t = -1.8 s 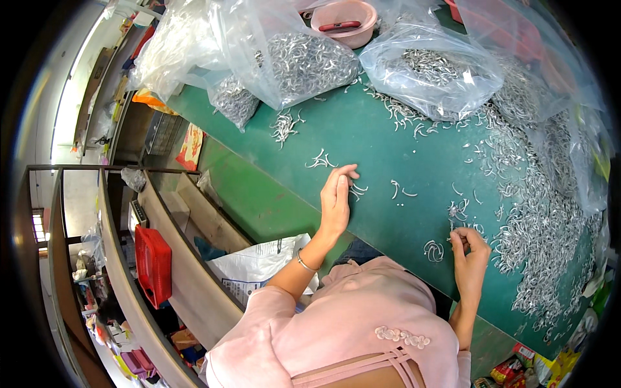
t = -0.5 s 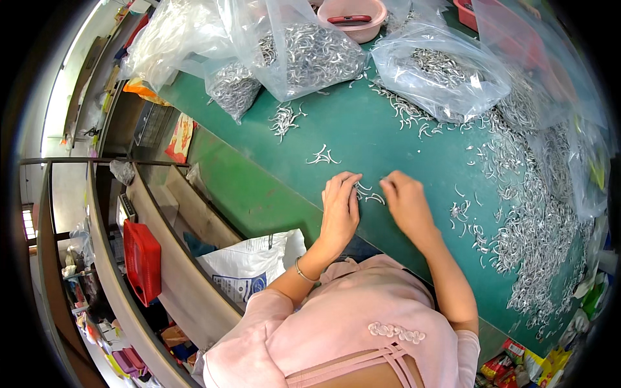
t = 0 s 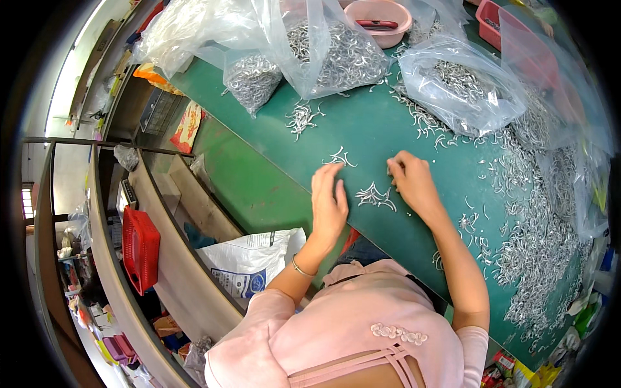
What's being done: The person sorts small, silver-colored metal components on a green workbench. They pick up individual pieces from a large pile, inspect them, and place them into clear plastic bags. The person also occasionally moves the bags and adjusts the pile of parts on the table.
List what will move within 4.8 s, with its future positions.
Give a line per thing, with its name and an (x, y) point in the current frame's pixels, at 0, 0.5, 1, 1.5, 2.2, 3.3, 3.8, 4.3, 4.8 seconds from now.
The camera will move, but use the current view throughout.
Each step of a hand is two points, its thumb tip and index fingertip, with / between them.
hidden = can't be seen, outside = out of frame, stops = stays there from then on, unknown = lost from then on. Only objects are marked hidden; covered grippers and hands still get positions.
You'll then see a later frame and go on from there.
small bunch of curved silver metal pieces: (438, 260) (438, 260) (438, 260) (438, 260) (436, 258) (351, 161) stops
handful of curved silver metal pieces: hidden hidden hidden hidden hidden hidden hidden (514, 216) (510, 277)
left hand: (338, 183)/(340, 165) (329, 175)/(324, 154) (344, 161)/(342, 156) (310, 138)/(307, 127) (396, 219)/(405, 212) (333, 172)/(332, 153) (414, 215)/(428, 197) (503, 218)/(513, 201) (477, 275)/(503, 261)
right hand: (387, 162)/(391, 170) (365, 151)/(371, 160) (383, 158)/(383, 171) (356, 156)/(357, 147) (429, 267)/(450, 246) (361, 163)/(359, 150) (482, 247)/(498, 229) (469, 256)/(485, 239) (477, 278)/(501, 267)

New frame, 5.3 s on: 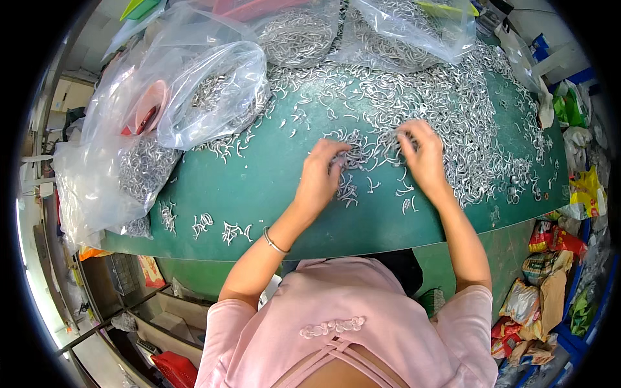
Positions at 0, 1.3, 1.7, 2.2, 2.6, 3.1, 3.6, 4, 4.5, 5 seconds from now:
handful of curved silver metal pieces: (357, 153) (307, 164) (305, 154) (282, 152) stops
left hand: (341, 161)/(347, 147) (308, 165)/(302, 140) (317, 198)/(314, 185) (294, 195)/(292, 184) (306, 221)/(301, 206) (323, 230)/(321, 223) (285, 231)/(284, 223) (283, 217)/(281, 203) (316, 196)/(311, 186) (280, 215)/(275, 212)
right hand: (400, 137)/(401, 130) (350, 194)/(344, 171) (358, 173)/(354, 151) (356, 194)/(353, 187) (338, 222)/(337, 217) (320, 196)/(309, 186) (301, 197)/(296, 186) (325, 178)/(319, 152) (338, 190)/(332, 177) (338, 214)/(328, 194)

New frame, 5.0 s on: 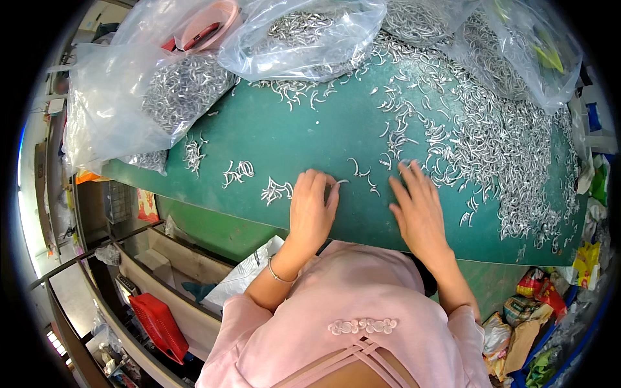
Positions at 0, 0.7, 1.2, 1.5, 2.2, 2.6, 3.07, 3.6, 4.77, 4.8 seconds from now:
few curved silver metal pieces: hidden (421, 185) (411, 200) (414, 198) (414, 198) (412, 203) (400, 213) (390, 218) (262, 168) (259, 168)
left hand: (336, 187)/(333, 183) (346, 204)/(344, 198) (349, 206)/(348, 201) (350, 209)/(349, 203) (353, 212)/(353, 205) (354, 211)/(353, 204) (389, 228)/(395, 212) (364, 218)/(365, 204) (369, 230)/(373, 221) (369, 229)/(373, 220)
right hand: (397, 205)/(395, 181) (412, 220)/(417, 192) (416, 213)/(422, 195) (423, 207)/(427, 194) (431, 200)/(436, 191) (414, 218)/(415, 212) (421, 214)/(422, 206) (400, 226)/(398, 213) (277, 163)/(275, 159) (276, 163)/(273, 159)

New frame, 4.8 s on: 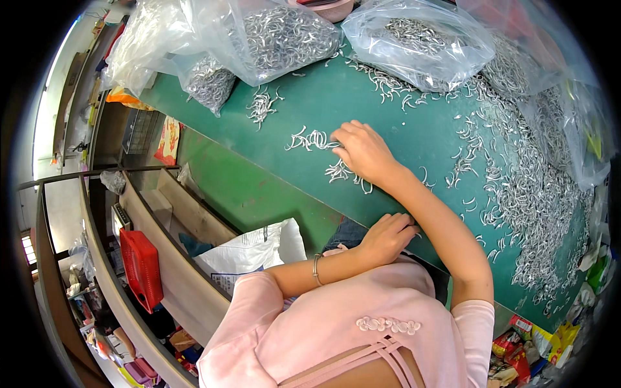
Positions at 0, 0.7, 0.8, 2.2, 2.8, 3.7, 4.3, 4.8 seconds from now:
left hand: (408, 238)/(416, 230) (408, 224)/(416, 218) (407, 223)/(415, 217) (413, 229)/(424, 221) (404, 224)/(412, 214) (414, 199)/(419, 192) (413, 196)/(418, 187) (403, 194)/(413, 184)
right hand: (347, 146)/(345, 141) (444, 220)/(452, 199) (440, 224)/(445, 205) (356, 143)/(356, 135) (333, 143)/(328, 131) (468, 226)/(473, 221) (466, 210)/(472, 200) (458, 213)/(460, 206)

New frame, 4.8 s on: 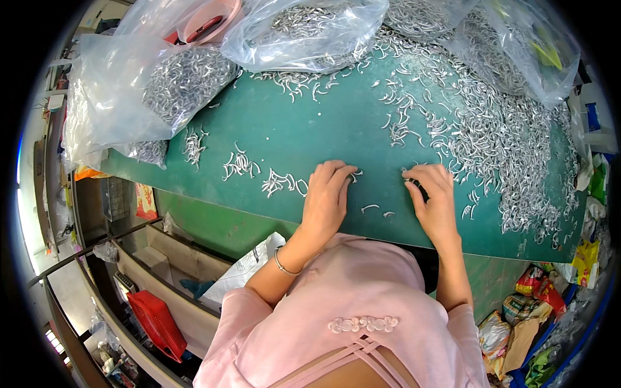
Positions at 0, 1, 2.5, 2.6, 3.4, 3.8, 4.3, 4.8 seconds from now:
few small silver metal pieces: hidden hidden (368, 180) (368, 180) (368, 180) (372, 181) (363, 163) (303, 117)
left hand: (347, 182)/(352, 169) (353, 176)/(354, 166) (348, 161)/(351, 154) (334, 155)/(333, 150) (285, 155)/(284, 140) (367, 190)/(369, 172) (356, 165)/(359, 157) (320, 135)/(322, 121)
right hand: (413, 181)/(412, 174) (423, 175)/(426, 171) (402, 182)/(401, 169) (406, 183)/(405, 171) (406, 189)/(410, 158) (413, 186)/(415, 166) (407, 183)/(410, 165) (417, 127)/(423, 102)

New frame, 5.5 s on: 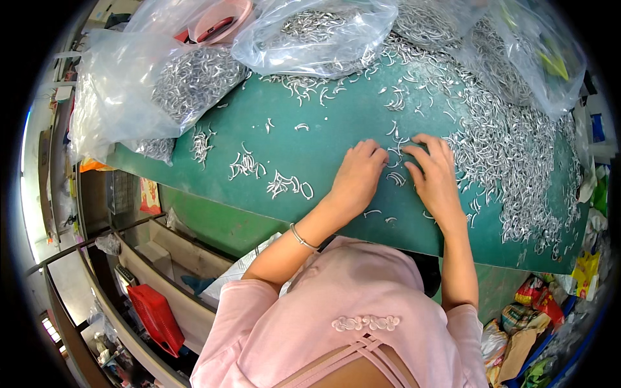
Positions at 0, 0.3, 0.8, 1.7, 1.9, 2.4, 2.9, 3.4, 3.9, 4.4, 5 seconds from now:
few small silver metal pieces: (302, 127) (302, 127) (302, 127) (302, 127) (304, 127) (292, 123) (293, 122) (318, 134) stops
left hand: (382, 167)/(386, 156) (366, 158)/(369, 146) (348, 150)/(347, 145) (342, 161)/(343, 149) (319, 142)/(318, 132) (351, 162)/(350, 148) (303, 137)/(296, 109) (318, 141)/(318, 126) (328, 141)/(325, 122) (377, 99)/(378, 86) (280, 133)/(276, 130)
right hand: (410, 165)/(408, 149) (393, 170)/(392, 159) (394, 174)/(395, 169) (387, 140)/(388, 128) (403, 140)/(409, 127) (398, 146)/(396, 140) (400, 151)/(400, 141) (357, 151)/(355, 141) (389, 125)/(392, 100) (413, 103)/(413, 90) (348, 144)/(349, 139)

